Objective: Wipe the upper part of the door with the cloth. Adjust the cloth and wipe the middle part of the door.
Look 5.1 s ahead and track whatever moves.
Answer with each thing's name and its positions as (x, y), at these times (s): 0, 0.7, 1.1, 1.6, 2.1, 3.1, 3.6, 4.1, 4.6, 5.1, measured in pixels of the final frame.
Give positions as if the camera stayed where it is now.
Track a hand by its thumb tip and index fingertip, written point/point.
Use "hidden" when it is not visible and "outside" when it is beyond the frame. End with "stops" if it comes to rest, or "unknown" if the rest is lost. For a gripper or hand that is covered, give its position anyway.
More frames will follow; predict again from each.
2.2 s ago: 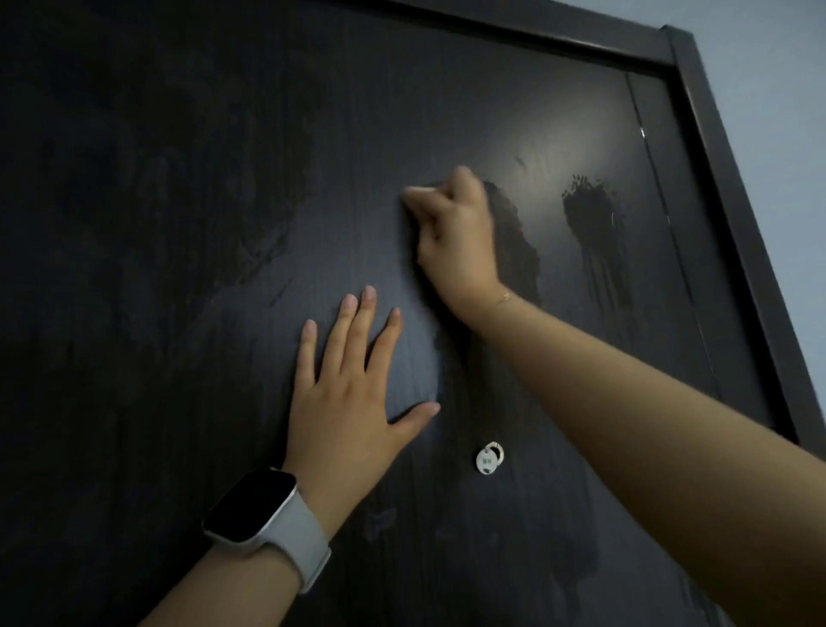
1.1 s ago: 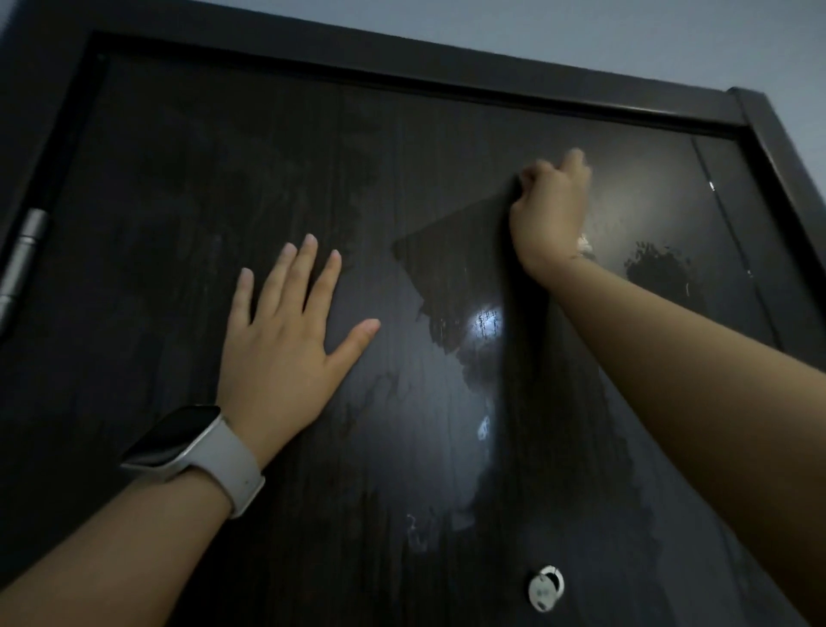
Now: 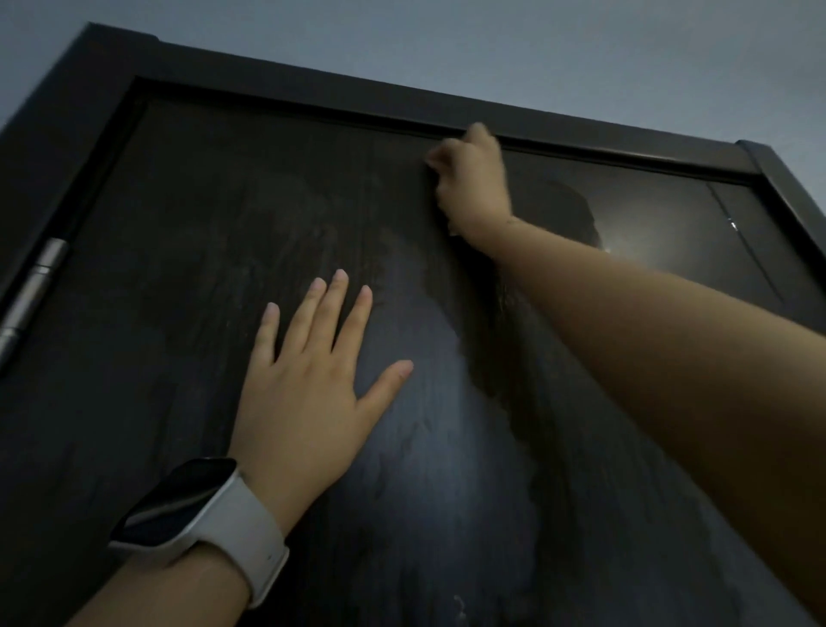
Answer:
cream polka-dot cloth: (453, 207) (428, 189) (412, 178) (446, 315) outside (371, 586) (333, 360) outside outside hidden
left hand: (406, 357)/(363, 285) (401, 357)/(349, 293) (405, 355)/(352, 272) (387, 352)/(354, 275) (368, 470)/(333, 382) (270, 443)/(275, 372) (244, 438)/(246, 368) outside/(284, 538) outside/(293, 550) outside
right hand: (444, 166)/(435, 164) (415, 145)/(412, 136) (394, 147)/(384, 141) (453, 319)/(430, 309) outside (418, 588)/(349, 590) (365, 371)/(319, 362) outside outside outside

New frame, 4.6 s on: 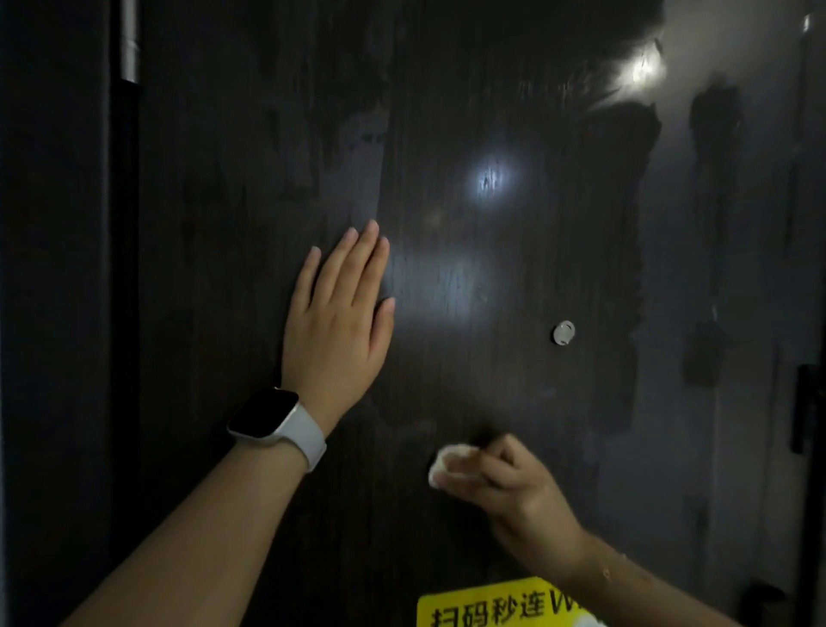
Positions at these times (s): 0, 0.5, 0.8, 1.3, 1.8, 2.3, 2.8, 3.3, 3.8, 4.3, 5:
cream polka-dot cloth: (453, 467) (645, 469) (705, 439) (788, 432) outside outside (764, 314) (692, 134) (716, 160) (742, 215) (760, 181)
left hand: (386, 296)/(377, 239) (537, 417)/(545, 394) (729, 464)/(703, 451) (718, 411)/(733, 407) outside/(782, 416) outside/(825, 392) (785, 273)/(755, 243) (716, 107)/(706, 89) (719, 173)/(722, 124) (732, 224)/(747, 196) (758, 195)/(758, 161)
right hand: (472, 473)/(430, 466) (626, 438)/(613, 394) (718, 417)/(695, 387) (819, 413)/(805, 412) outside (809, 428)/(803, 425) (799, 266)/(785, 245) (777, 228)/(765, 194) (777, 228)/(768, 193) (797, 234)/(788, 199) outside/(819, 127)

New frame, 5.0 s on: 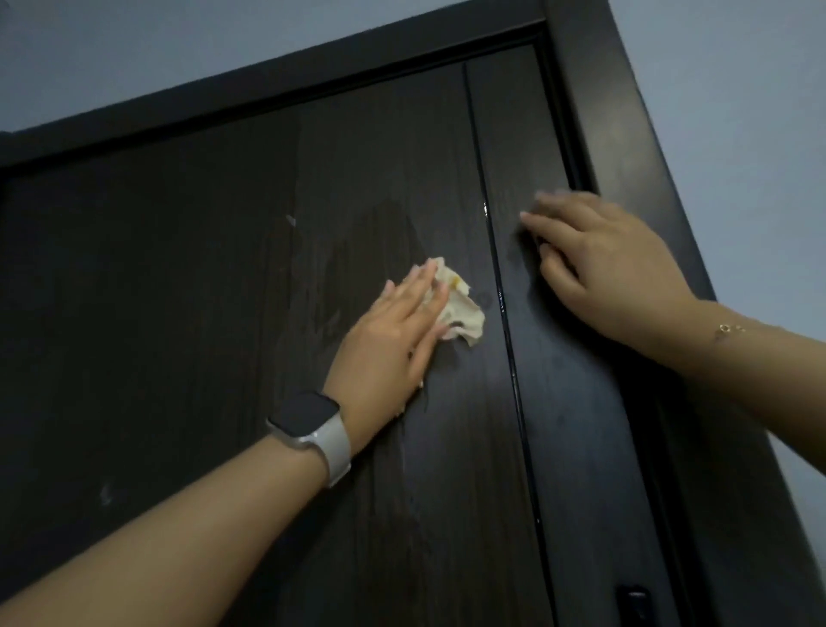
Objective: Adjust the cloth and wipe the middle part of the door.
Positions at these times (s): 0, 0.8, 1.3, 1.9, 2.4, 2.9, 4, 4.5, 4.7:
cream polka-dot cloth: (449, 305) (487, 278) (465, 92) (517, 301) (530, 103) (540, 148) (614, 439) (650, 518) (656, 559)
left hand: (443, 324)/(444, 283) (474, 297)/(479, 255) (460, 96)/(457, 72) (492, 311)/(503, 273) (525, 112)/(526, 84) (517, 167)/(540, 132) (573, 437)/(607, 399) (596, 513)/(639, 472) (599, 537)/(649, 509)
right hand: (546, 247)/(533, 218) (601, 235)/(602, 178) (604, 234)/(601, 178) (603, 234)/(599, 177) (604, 229)/(599, 176) (603, 226)/(601, 176) (656, 397)/(656, 332) (686, 459)/(683, 387) (693, 474)/(689, 403)

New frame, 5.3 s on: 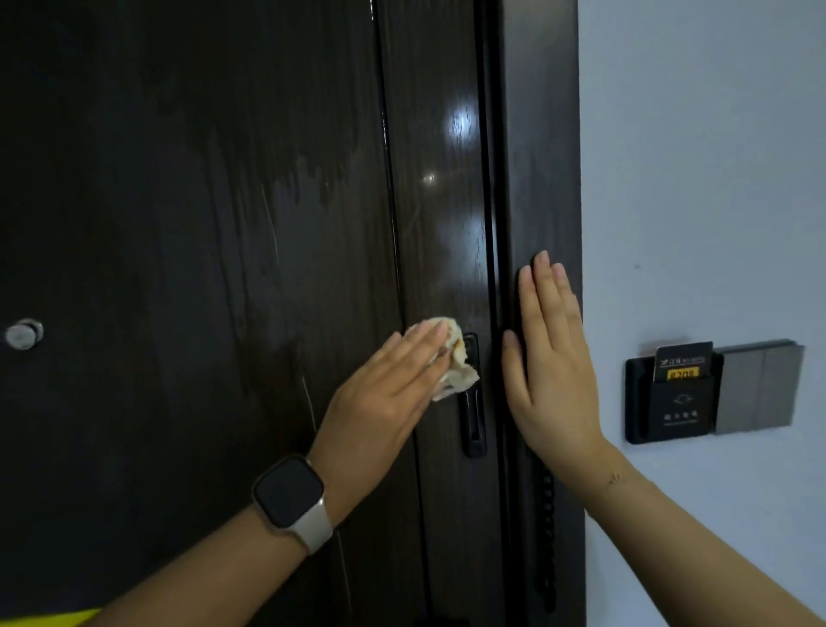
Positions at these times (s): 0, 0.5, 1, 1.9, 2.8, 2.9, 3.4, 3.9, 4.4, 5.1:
cream polka-dot cloth: (445, 358) (442, 366) (402, 367) (355, 360) (299, 274) (310, 358) (299, 285) (313, 354) (307, 315) (364, 166)
left hand: (428, 379)/(443, 342) (406, 380)/(431, 340) (365, 374)/(393, 340) (320, 353)/(351, 328) (274, 288)/(284, 246) (309, 376)/(305, 329) (284, 300)/(294, 270) (292, 360)/(307, 333) (286, 320)/(302, 287) (348, 171)/(362, 135)
right hand: (515, 326)/(532, 264) (515, 349)/(530, 291) (500, 359)/(497, 288) (432, 331)/(425, 278) (417, 331)/(425, 280) (416, 330)/(425, 279) (415, 332)/(425, 281) (417, 332)/(425, 280) (418, 333)/(426, 281) (429, 332)/(437, 281)

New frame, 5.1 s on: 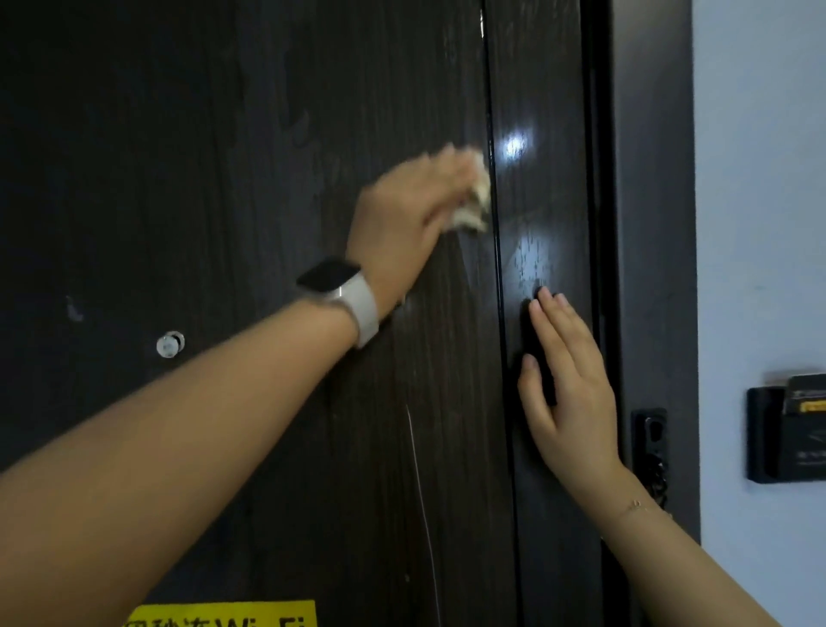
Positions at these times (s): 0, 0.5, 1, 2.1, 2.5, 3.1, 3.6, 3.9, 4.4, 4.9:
cream polka-dot cloth: (469, 194) (484, 208) (423, 300) (317, 159) (357, 387) (414, 437) (421, 410) (449, 579) (434, 529) (433, 428)
left hand: (454, 199)/(469, 165) (473, 210)/(489, 180) (409, 300)/(428, 271) (308, 155)/(314, 124) (340, 390)/(352, 361) (404, 445)/(399, 410) (407, 418)/(411, 395) (442, 594)/(451, 568) (426, 542)/(425, 521) (424, 442)/(421, 420)
right hand: (530, 354)/(537, 302) (537, 362)/(540, 310) (509, 356)/(503, 308) (385, 305)/(374, 268) (431, 405)/(427, 365) (472, 524)/(482, 464) (482, 551)/(491, 485) (487, 558)/(495, 491) stops

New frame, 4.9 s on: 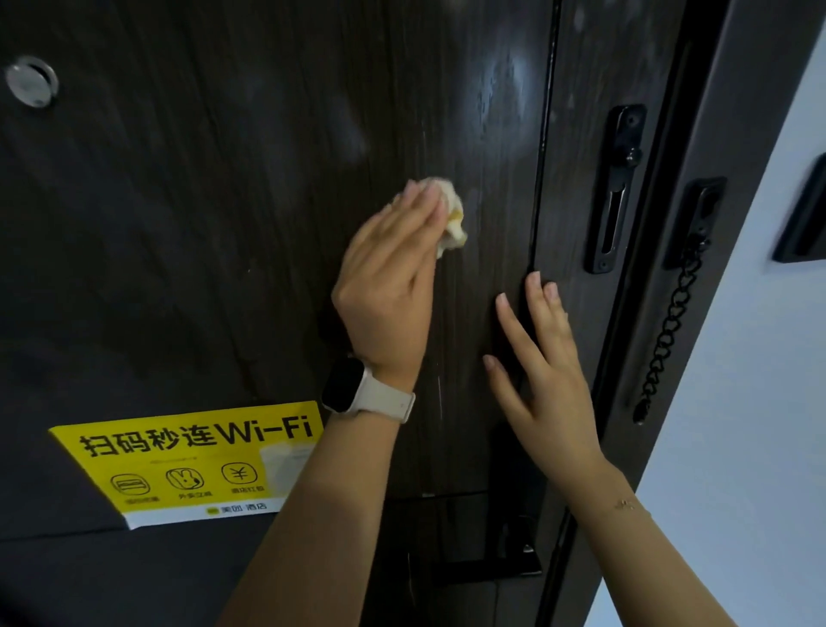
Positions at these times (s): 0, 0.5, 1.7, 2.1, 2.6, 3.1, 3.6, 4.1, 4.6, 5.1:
cream polka-dot cloth: (443, 216) (459, 246) (427, 342) (403, 364) (424, 465) (439, 466) (447, 458) (447, 440) (447, 427) (369, 421)
left hand: (431, 233)/(428, 205) (445, 263)/(450, 239) (423, 363)/(434, 323) (381, 382)/(383, 356) (373, 382)/(324, 310) (374, 382)/(323, 312) (374, 380)/(326, 311) (375, 380)/(326, 311) (362, 378)/(324, 311) (320, 392)/(267, 333)
right hand: (491, 355)/(504, 294) (494, 357)/(504, 296) (496, 339)/(498, 323) (414, 337)/(436, 322) (442, 446)/(440, 433) (452, 442)/(449, 429) (460, 424)/(455, 424) (459, 411)/(453, 407) (459, 400)/(453, 396) (373, 412)/(373, 402)

